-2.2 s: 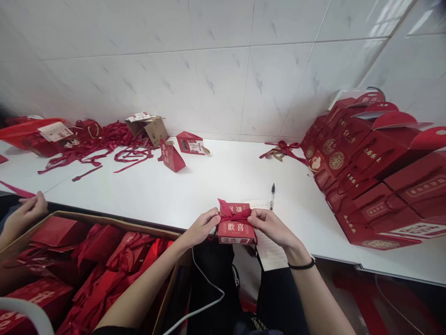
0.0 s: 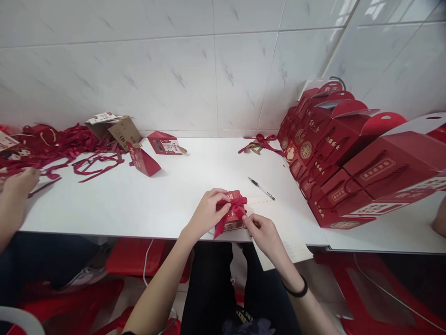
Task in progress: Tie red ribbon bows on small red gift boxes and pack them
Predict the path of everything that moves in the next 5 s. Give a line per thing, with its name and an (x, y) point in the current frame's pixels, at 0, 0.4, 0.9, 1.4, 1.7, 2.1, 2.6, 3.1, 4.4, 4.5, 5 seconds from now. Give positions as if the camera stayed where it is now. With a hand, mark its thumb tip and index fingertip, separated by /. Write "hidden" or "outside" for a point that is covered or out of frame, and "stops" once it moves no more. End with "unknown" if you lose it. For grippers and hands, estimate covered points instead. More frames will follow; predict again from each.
large open cardboard carton: hidden hidden hidden hidden hidden (47, 333) (47, 333) (47, 333) outside outside outside
left hand: (229, 204)/(231, 203) (229, 206)/(231, 207) (232, 206)/(234, 207) (228, 204)/(229, 200) (215, 198)/(212, 207) (214, 196)/(214, 202) (218, 195)/(216, 206) (219, 195)/(218, 206) (162, 278)/(163, 282) (172, 268)/(173, 270) (182, 251)/(183, 254)
right hand: (243, 214)/(247, 231) (249, 218)/(253, 233) (224, 234)/(228, 253) (243, 214)/(250, 234) (235, 194)/(245, 212) (241, 197)/(248, 208) (245, 197)/(246, 207) (252, 196)/(253, 207) unknown

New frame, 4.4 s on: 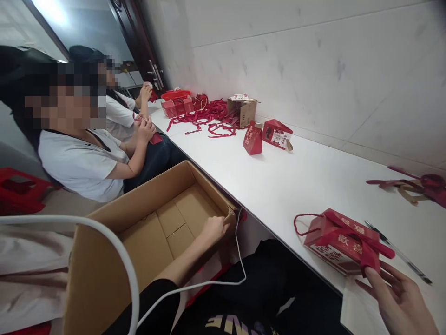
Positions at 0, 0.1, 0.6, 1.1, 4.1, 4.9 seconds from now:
red gift box with red ribbon bow: (337, 238) (341, 239) (328, 235) (316, 227) (201, 182) (201, 182)
clear pen with black cap: (399, 252) (399, 252) (399, 252) (399, 252) (394, 263) (435, 246)
lined paper pad: (369, 302) (369, 302) (369, 302) (369, 302) (369, 302) (340, 273)
large open cardboard carton: (150, 237) (160, 241) (181, 229) (196, 212) (245, 170) (245, 170)
left hand: (227, 225)/(225, 228) (236, 225)/(233, 227) (247, 221)/(244, 223) (237, 218)/(232, 218) (261, 181)/(265, 179) (365, 279)/(385, 287)

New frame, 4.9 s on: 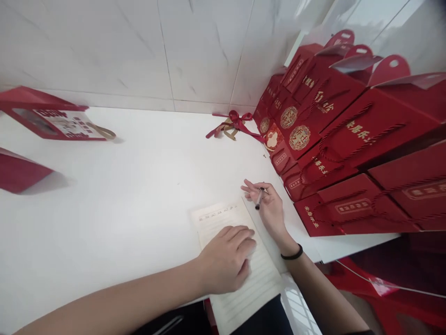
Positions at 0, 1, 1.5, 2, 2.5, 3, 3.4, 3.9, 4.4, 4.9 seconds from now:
clear pen with black cap: (260, 198) (268, 199) (269, 199) (274, 200) (272, 216) (266, 238) (256, 269) outside outside outside
red floral gift box with gold loop: (19, 171) (19, 171) (19, 171) (19, 171) (19, 171) (16, 173) (27, 183) (166, 247) (171, 253) (174, 250)
left hand: (248, 262)/(258, 249) (254, 266)/(258, 240) (253, 266)/(258, 240) (252, 266)/(258, 240) (235, 240)/(238, 223) outside outside (150, 271)/(145, 266) (134, 304)/(155, 278) (138, 275)/(151, 277)
right hand: (254, 191)/(255, 190) (243, 194)/(253, 206) (244, 195)/(253, 205) (249, 193)/(257, 204) (258, 191)/(254, 196) unknown

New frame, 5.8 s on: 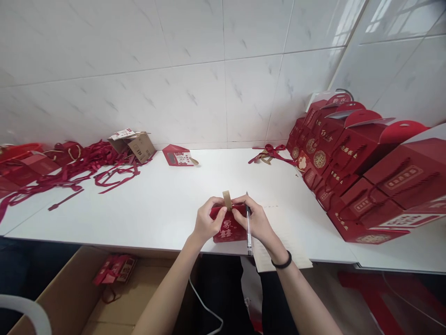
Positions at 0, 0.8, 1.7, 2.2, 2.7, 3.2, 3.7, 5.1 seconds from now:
clear pen with black cap: (249, 227) (247, 223) (275, 220) (270, 233) (272, 233) (273, 233) (274, 232) (306, 231)
red floral gift box with gold loop: (230, 224) (230, 224) (228, 220) (217, 208) (206, 203) (200, 202) (125, 225) (172, 261)
left hand: (224, 208)/(225, 205) (225, 208)/(226, 206) (219, 221)/(217, 214) (194, 205)/(208, 208) (194, 206)/(200, 203) (189, 209)/(197, 202) (109, 245)/(111, 234) unknown
right hand: (234, 209)/(231, 205) (234, 209)/(233, 204) (266, 207)/(268, 213) (266, 220)/(266, 219) (266, 222)/(266, 219) (267, 222)/(267, 220) (268, 223)/(267, 220) (289, 210)/(282, 208)

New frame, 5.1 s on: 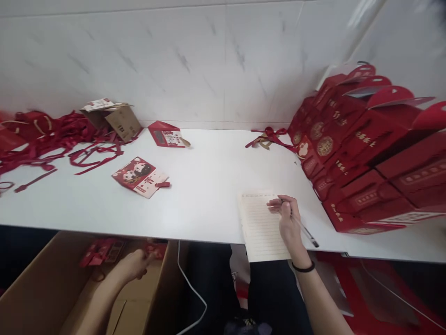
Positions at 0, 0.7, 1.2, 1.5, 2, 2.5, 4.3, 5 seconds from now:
clear pen with black cap: (301, 223) (311, 210) (264, 207) (271, 200) (271, 199) (272, 199) (281, 195) (274, 190)
right hand: (286, 201)/(278, 198) (285, 193)/(284, 200) (245, 191)/(251, 197) (250, 193)/(258, 201) (250, 193)/(256, 202) (251, 193)/(257, 201) (260, 185)/(262, 193) (256, 184)/(255, 190)

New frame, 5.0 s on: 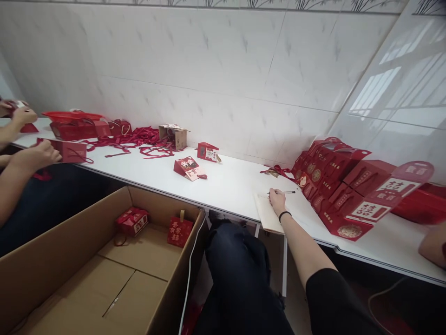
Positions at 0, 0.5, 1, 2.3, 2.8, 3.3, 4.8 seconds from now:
clear pen with black cap: (283, 193) (287, 187) (285, 188) (269, 193) (265, 193) (271, 192) (298, 195)
gift box with cartoon couple print: (189, 168) (189, 168) (192, 163) (239, 201) (240, 204) (243, 204) (235, 201)
right hand: (270, 187)/(268, 192) (278, 179)/(276, 187) (279, 180)/(275, 187) (257, 180)/(256, 179) (258, 180)/(263, 183) (260, 179)/(267, 183) (288, 179)/(285, 186)

